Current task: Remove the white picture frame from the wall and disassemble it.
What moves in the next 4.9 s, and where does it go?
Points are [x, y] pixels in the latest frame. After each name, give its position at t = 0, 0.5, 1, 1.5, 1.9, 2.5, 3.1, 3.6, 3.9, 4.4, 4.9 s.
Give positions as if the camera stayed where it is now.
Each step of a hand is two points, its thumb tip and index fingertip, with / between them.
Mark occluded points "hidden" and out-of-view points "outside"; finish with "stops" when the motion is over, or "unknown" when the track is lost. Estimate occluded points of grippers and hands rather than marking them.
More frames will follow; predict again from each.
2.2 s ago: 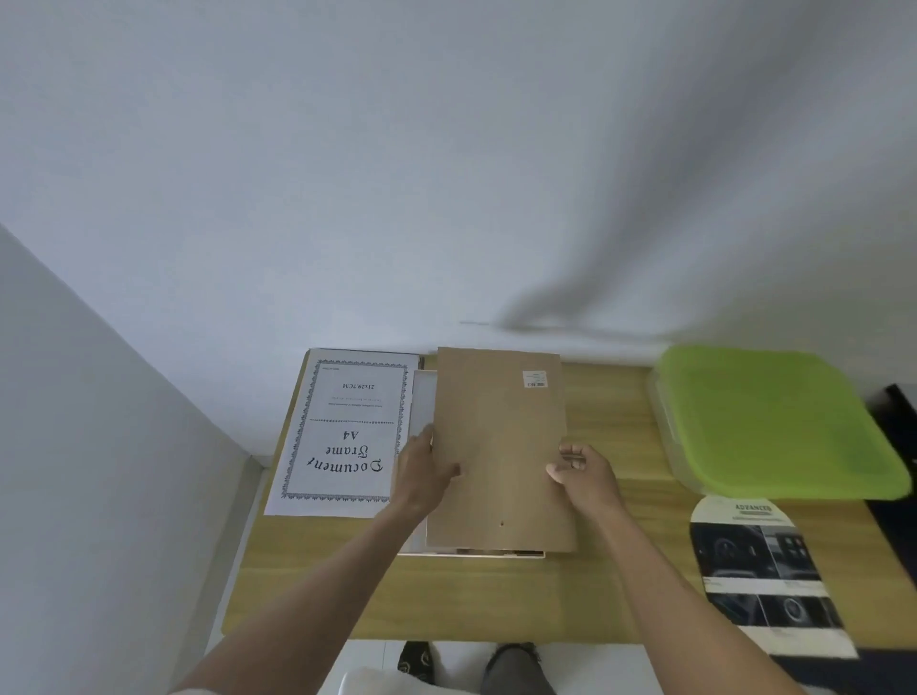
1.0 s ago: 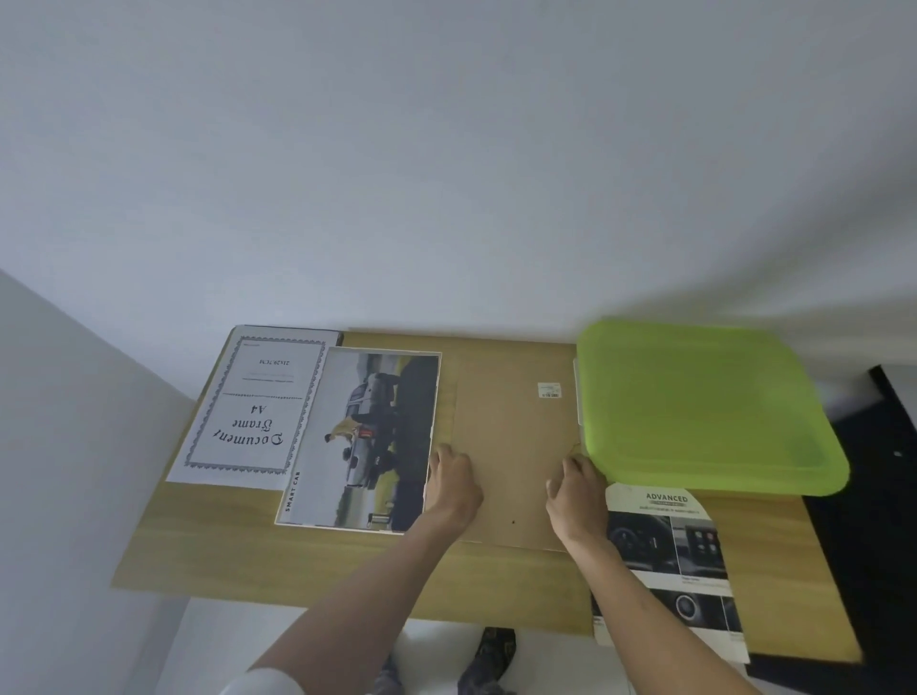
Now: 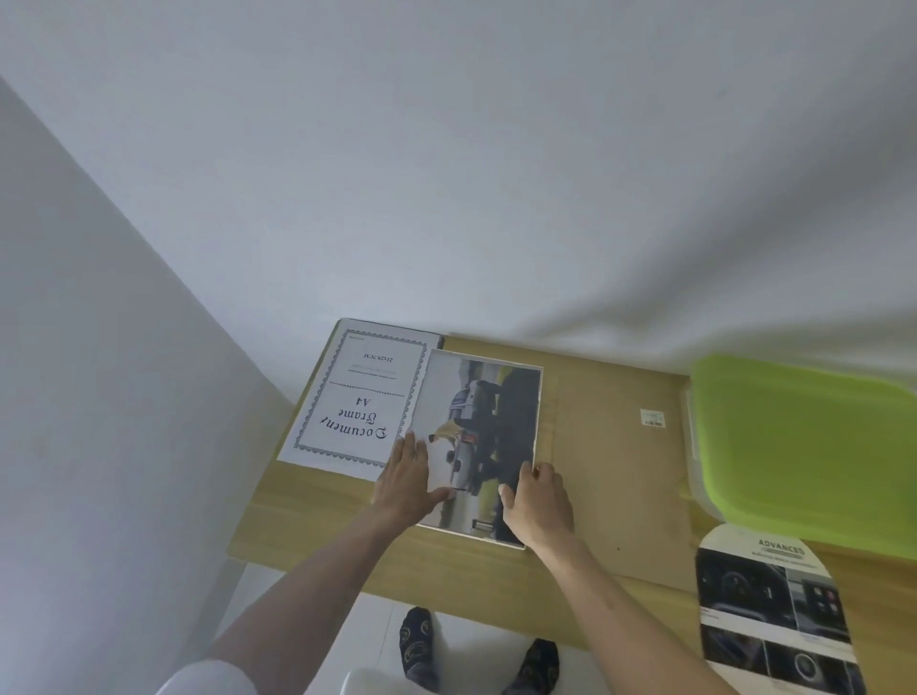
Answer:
large photo of man on pickup truck: [477, 441] [467, 442] [472, 440] [488, 437] [496, 481] [602, 554] [765, 619] [797, 624] [779, 622] [778, 612] [784, 578]
left hand: [450, 486]/[416, 433] [446, 493]/[413, 436] [446, 491]/[415, 436] [420, 455]/[413, 434] [422, 469]/[428, 440] [510, 516]/[512, 493] [697, 557]/[693, 539] [733, 585]/[705, 525] [763, 636]/[748, 572] [759, 620]/[748, 560] [721, 584]/[705, 541]
right hand: [507, 482]/[531, 462] [490, 471]/[517, 472] [517, 458]/[527, 446] [535, 470]/[531, 452] [581, 477]/[610, 456] [705, 556]/[706, 530] [912, 688]/[908, 662] outside [874, 658]/[886, 612] [871, 646]/[885, 604] [820, 623]/[836, 591]

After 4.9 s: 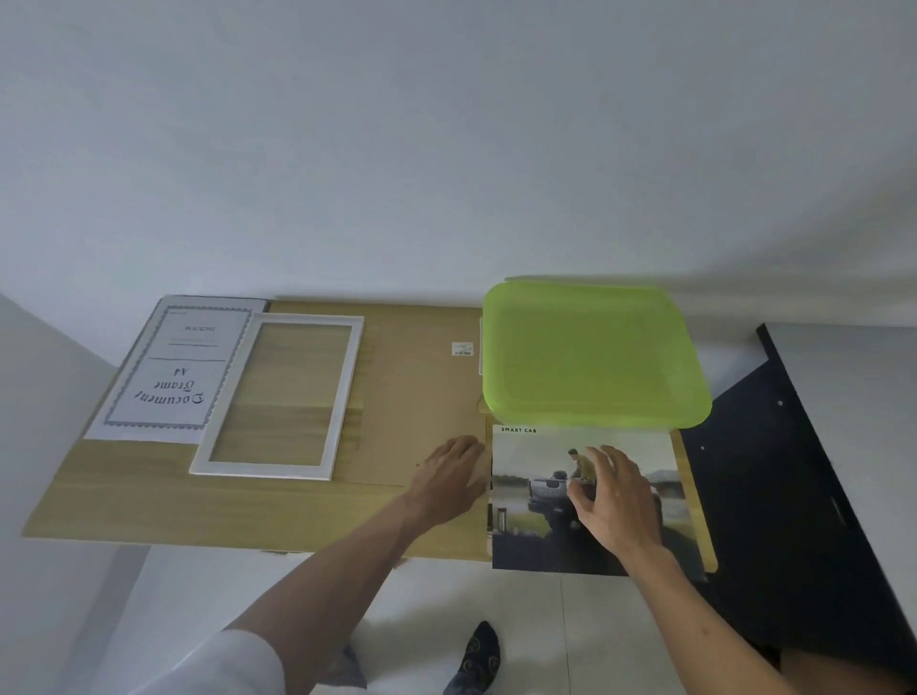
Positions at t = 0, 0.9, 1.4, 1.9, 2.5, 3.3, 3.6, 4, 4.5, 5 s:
"Document Frame A4" paper sheet: [178, 367] [178, 367] [179, 368] [154, 357] [92, 266] [136, 249] [207, 309] [268, 359] [280, 394] [285, 393]
left hand: [485, 472]/[481, 440] [188, 397]/[182, 374] [143, 443]/[150, 430] [116, 412]/[123, 408] [0, 239]/[10, 241] [8, 220]/[11, 196] [115, 312]/[127, 277] [198, 357]/[205, 327] [203, 399]/[220, 365] [223, 400]/[228, 367]
right hand: [573, 491]/[590, 463] [237, 408]/[256, 381] [178, 446]/[192, 411] [177, 398]/[168, 387] [82, 262]/[95, 243] [169, 248]/[178, 232] [240, 309]/[253, 291] [304, 358]/[323, 332] [326, 401]/[337, 379] [322, 400]/[342, 372]

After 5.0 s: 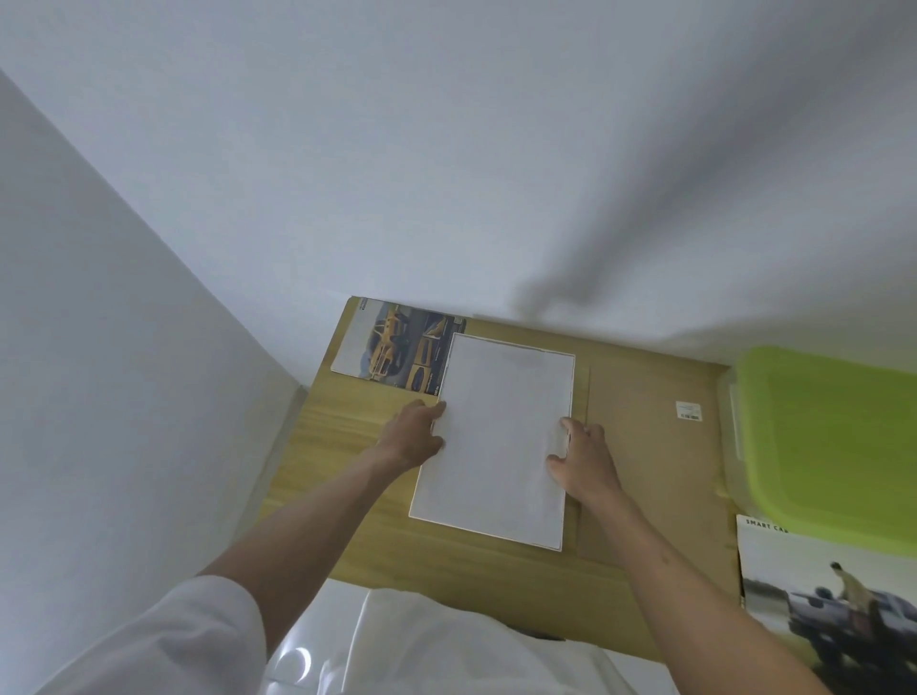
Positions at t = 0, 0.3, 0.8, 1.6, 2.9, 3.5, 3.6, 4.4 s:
large brown backing board: [652, 466] [652, 466] [652, 466] [668, 478] [499, 441] stops
left hand: [443, 439]/[441, 398] [443, 436]/[441, 401] [449, 418]/[440, 392] [623, 490]/[596, 474] [427, 469]/[433, 416] [436, 469]/[427, 446] [431, 467]/[424, 450] [435, 472]/[466, 379]
right hand: [552, 458]/[563, 423] [553, 457]/[565, 420] [569, 464]/[588, 426] [701, 520]/[724, 493] [545, 496]/[564, 455] [536, 504]/[559, 467] [536, 505]/[555, 470] [533, 502]/[548, 409]

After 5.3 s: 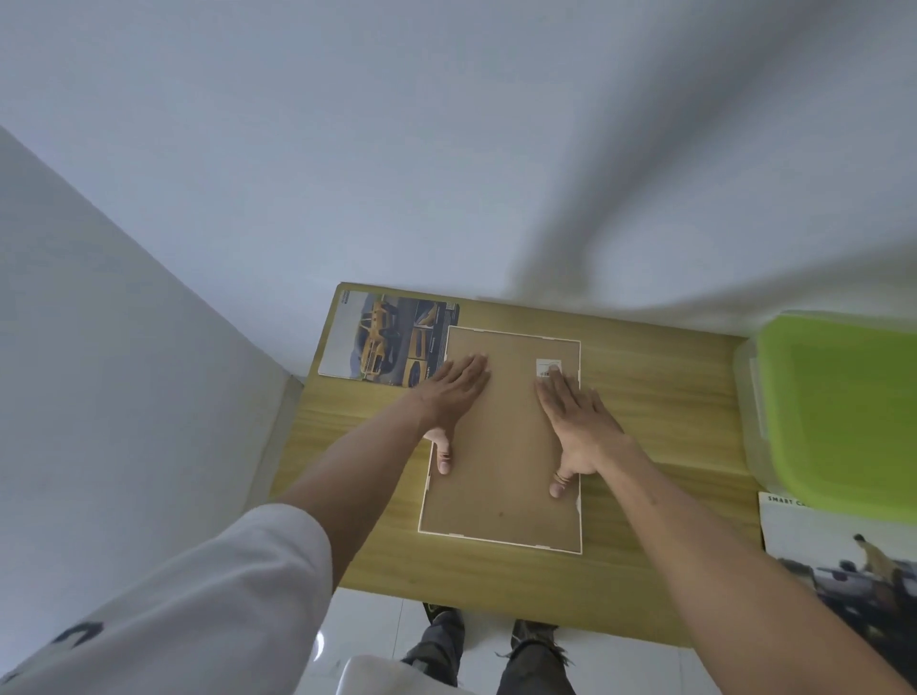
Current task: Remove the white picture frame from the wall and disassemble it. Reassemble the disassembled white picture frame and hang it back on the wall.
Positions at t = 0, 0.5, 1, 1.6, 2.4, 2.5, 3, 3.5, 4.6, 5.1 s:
large brown backing board: [506, 434] [503, 439] [532, 431] [738, 445] hidden hidden hidden hidden hidden hidden
large white picture frame: [506, 434] [504, 438] [532, 426] [696, 413] outside outside outside outside outside outside
left hand: [448, 471]/[484, 361] [461, 431]/[444, 406] [477, 396]/[470, 400] [704, 404]/[684, 421] outside outside unknown
right hand: [554, 495]/[546, 375] [558, 453]/[574, 444] [594, 435]/[608, 422] [876, 361]/[851, 319] unknown

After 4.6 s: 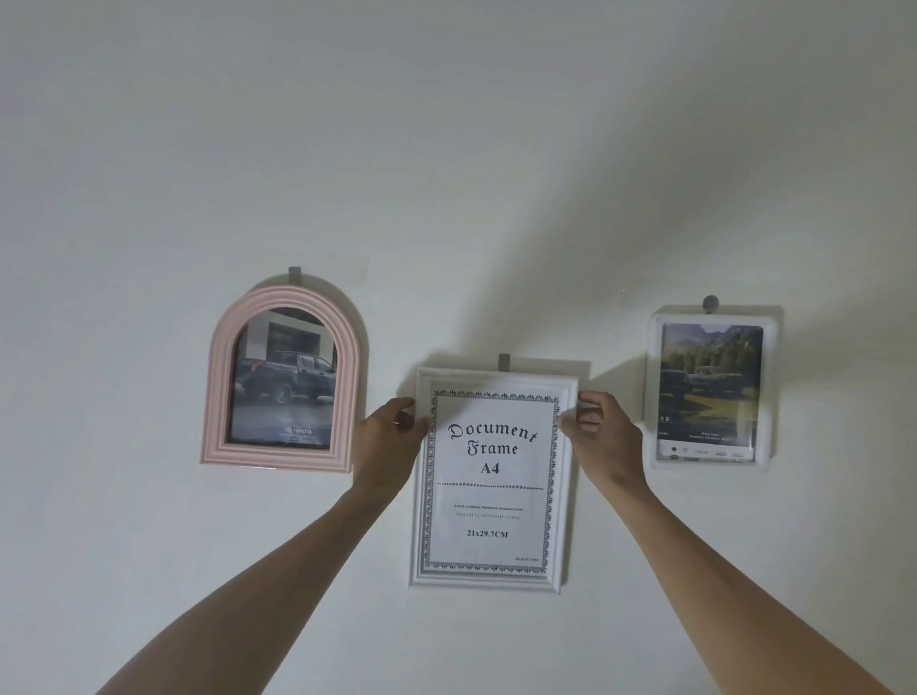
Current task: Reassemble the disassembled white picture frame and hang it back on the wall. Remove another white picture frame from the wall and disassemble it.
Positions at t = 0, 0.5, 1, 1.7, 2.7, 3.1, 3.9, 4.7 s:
small white rounded picture frame: [711, 390] [711, 390] [711, 390] [714, 392] [516, 682] outside outside outside
small truck print with specification back: [709, 391] [709, 391] [709, 391] [711, 392] [514, 679] outside hidden hidden
left hand: [428, 419]/[419, 406] [434, 410]/[410, 388] [620, 390]/[602, 358] [663, 411]/[666, 396] [452, 692]/[459, 687] outside outside outside
right hand: [562, 417]/[575, 402] [584, 421]/[600, 399] [743, 380]/[767, 361] [772, 407]/[774, 379] outside/[586, 652] outside outside outside

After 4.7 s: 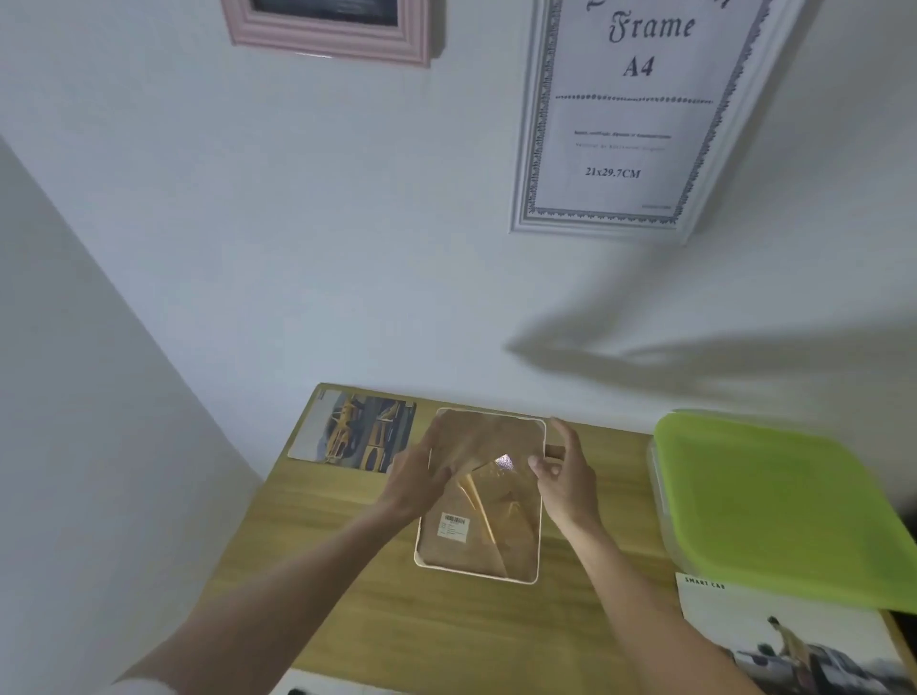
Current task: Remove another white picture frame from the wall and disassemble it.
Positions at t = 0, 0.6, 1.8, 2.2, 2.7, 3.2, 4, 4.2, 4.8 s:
small white rounded picture frame: [483, 494] [451, 515] [444, 527] stops
small brown backing board with stand: [483, 494] [450, 514] [445, 511] [508, 500] [598, 502] [598, 510] [590, 511] stops
left hand: [452, 467]/[441, 406] [409, 490]/[412, 441] [413, 505]/[402, 455] [477, 503]/[475, 476] [576, 545]/[563, 499] [572, 554]/[560, 513] [412, 546]/[400, 533] [413, 549]/[399, 521] [402, 534]/[404, 507]
right hand: [535, 457]/[543, 424] [502, 484]/[502, 453] [487, 505]/[501, 483] [547, 503]/[559, 484] [615, 534]/[626, 526] [615, 540]/[629, 519] [475, 544]/[493, 521] [466, 551]/[486, 526] [462, 557]/[483, 528]

